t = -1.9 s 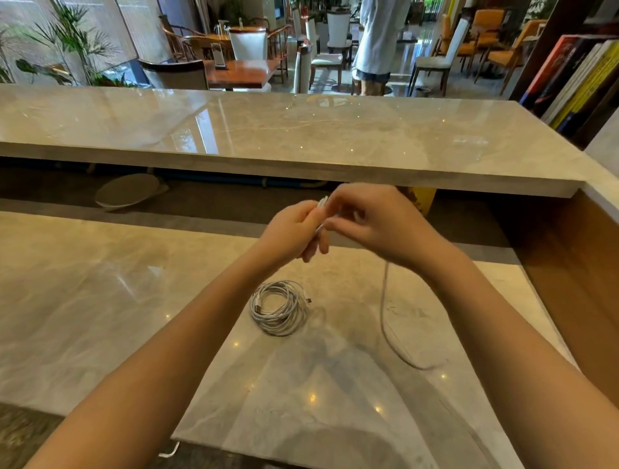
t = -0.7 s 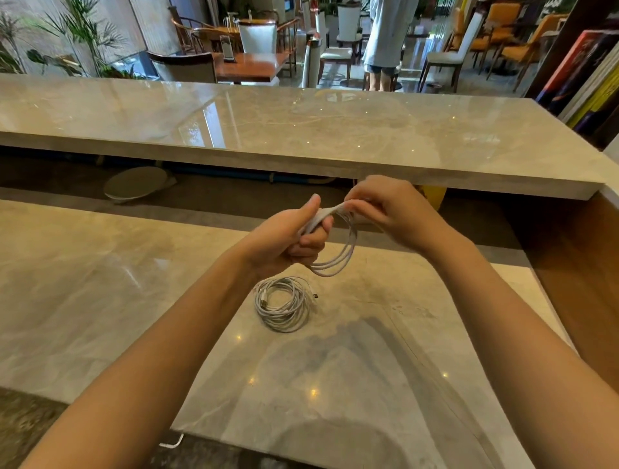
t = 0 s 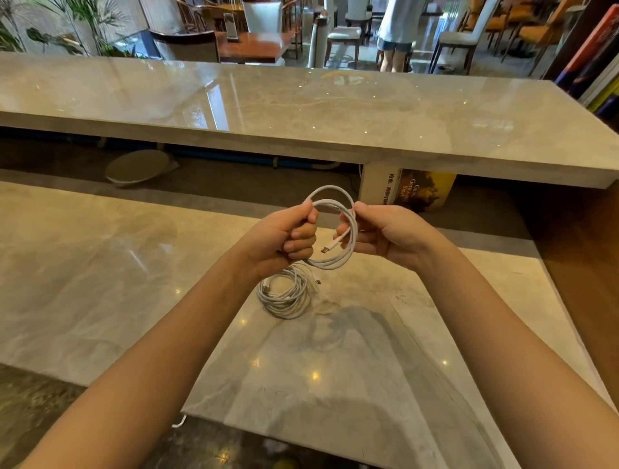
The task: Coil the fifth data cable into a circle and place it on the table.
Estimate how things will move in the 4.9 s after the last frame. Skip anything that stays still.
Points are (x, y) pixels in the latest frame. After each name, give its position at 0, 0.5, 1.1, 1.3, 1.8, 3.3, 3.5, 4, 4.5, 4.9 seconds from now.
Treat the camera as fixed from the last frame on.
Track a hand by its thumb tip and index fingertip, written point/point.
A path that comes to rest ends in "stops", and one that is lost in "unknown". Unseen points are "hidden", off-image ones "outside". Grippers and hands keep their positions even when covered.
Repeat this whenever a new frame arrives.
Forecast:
white data cable, small coil: (329, 230) (325, 230) (301, 221) (308, 232) (310, 231) (282, 273) (284, 277) (277, 250) (280, 240) (287, 241)
left hand: (312, 202)/(316, 221) (309, 205)/(320, 222) (274, 193)/(285, 206) (284, 208)/(295, 217) (286, 219)/(301, 232) (269, 268)/(268, 263) (273, 276)/(269, 269) (259, 245)/(269, 241) (261, 233)/(274, 231) (270, 237)/(282, 238)
right hand: (352, 206)/(335, 222) (326, 238)/(328, 230) (346, 235)/(341, 236) (329, 254)/(327, 259) (327, 239)/(318, 240) (297, 277)/(302, 271) (300, 278)/(306, 271) (305, 254)/(301, 256) (316, 244)/(313, 242) (304, 246)/(299, 246)

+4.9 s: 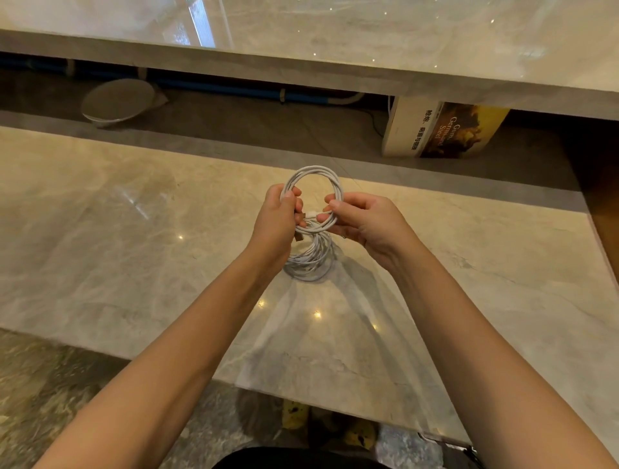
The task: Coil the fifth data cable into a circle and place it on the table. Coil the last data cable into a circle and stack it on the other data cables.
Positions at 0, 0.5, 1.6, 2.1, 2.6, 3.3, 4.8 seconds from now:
white data cable, small coil: (313, 198) (317, 209) (385, 242) (396, 271) (387, 288) stops
white data cable: (311, 255) (311, 255) (311, 255) (311, 255) (309, 244) (313, 232) (320, 237)
left hand: (289, 192)/(304, 193) (292, 198)/(307, 196) (359, 239)/(364, 230) (358, 285)/(353, 266) (316, 265)/(306, 249) (309, 261)/(308, 252) (292, 201)/(300, 214)
right hand: (332, 203)/(324, 203) (328, 216)/(314, 216) (395, 238)/(384, 235) (404, 267)/(399, 259) (330, 221)/(331, 226) (324, 220)/(324, 227) (342, 194)/(329, 207)

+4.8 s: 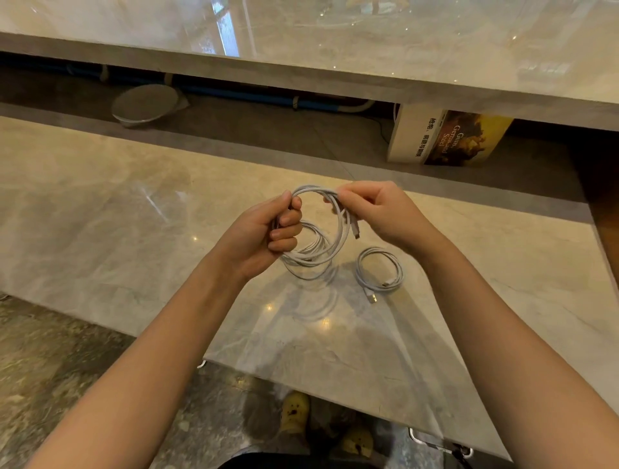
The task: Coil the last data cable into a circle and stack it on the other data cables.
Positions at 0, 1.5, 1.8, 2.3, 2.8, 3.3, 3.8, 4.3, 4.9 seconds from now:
white data cable, small coil: (378, 270) (378, 270) (378, 270) (378, 270) (378, 270) (378, 270) (386, 275) (318, 227) (300, 238)
white data cable: (312, 224) (330, 206) (313, 199) (325, 203) (348, 209) (380, 256) (378, 270) (315, 226) (303, 241)
left hand: (291, 194)/(298, 206) (300, 182)/(317, 201) (285, 179)/(301, 197) (295, 184)/(306, 194) (323, 186)/(335, 202) (360, 252)/(363, 252) (360, 263)/(356, 271) (296, 222)/(301, 217) (296, 234)/(273, 223)
right hand: (338, 189)/(326, 202) (326, 226)/(335, 218) (340, 222)/(333, 233) (343, 232)/(327, 244) (344, 227)/(342, 237) (398, 250)/(398, 261) (396, 267)/(398, 265) (331, 226)/(335, 220) (316, 230)/(320, 223)

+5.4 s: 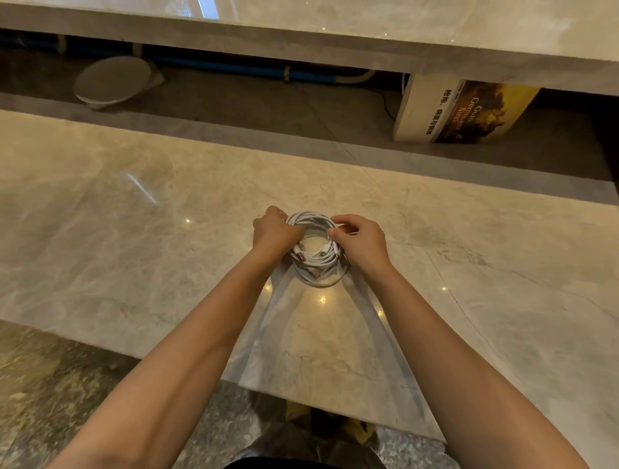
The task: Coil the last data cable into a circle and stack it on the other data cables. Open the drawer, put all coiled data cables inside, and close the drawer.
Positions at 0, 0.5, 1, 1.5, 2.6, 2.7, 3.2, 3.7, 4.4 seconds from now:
white data cable, small coil: (313, 241) (346, 230) (376, 251) (444, 322) outside outside outside outside outside
white data cable: (313, 238) (342, 224) (372, 243) (435, 305) (487, 457) (487, 453) (485, 451) (482, 455) outside
white data cable, loose coil: (317, 253) (345, 239) (373, 253) (438, 320) outside outside outside outside outside
wooden drawer with metal handle: hidden hidden hidden hidden (459, 424) (459, 428) outside outside outside
left hand: (302, 232)/(289, 220) (324, 230)/(317, 223) (348, 239)/(333, 208) (422, 267)/(409, 264) (448, 375)/(454, 394) (449, 375)/(454, 389) (449, 378)/(460, 390) (449, 382)/(458, 390) (442, 459)/(429, 452)
right hand: (330, 230)/(330, 219) (386, 211)/(348, 219) (377, 231)/(375, 236) (438, 283)/(438, 293) (469, 444)/(449, 426) (468, 453)/(448, 429) outside outside outside

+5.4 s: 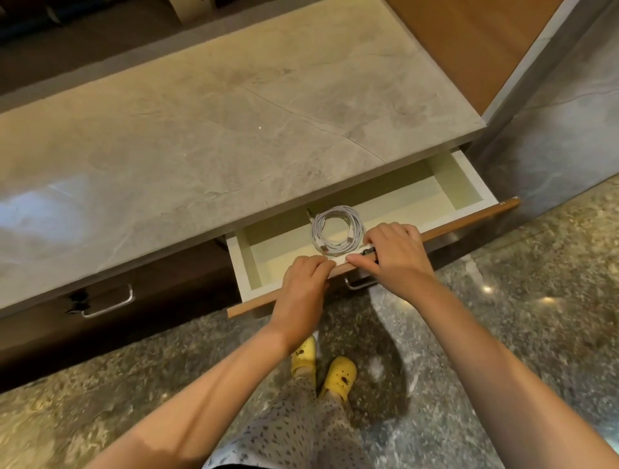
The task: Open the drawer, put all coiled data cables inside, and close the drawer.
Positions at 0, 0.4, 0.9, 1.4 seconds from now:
wooden drawer with metal handle: (368, 263) (357, 238) (347, 212) (341, 201)
left hand: (324, 288)/(336, 267) (315, 254)/(319, 233) (283, 241)/(294, 245) (277, 224)/(284, 232)
right hand: (346, 252)/(366, 242) (366, 247)/(380, 232) (365, 212)/(370, 210) (372, 196)/(365, 197)

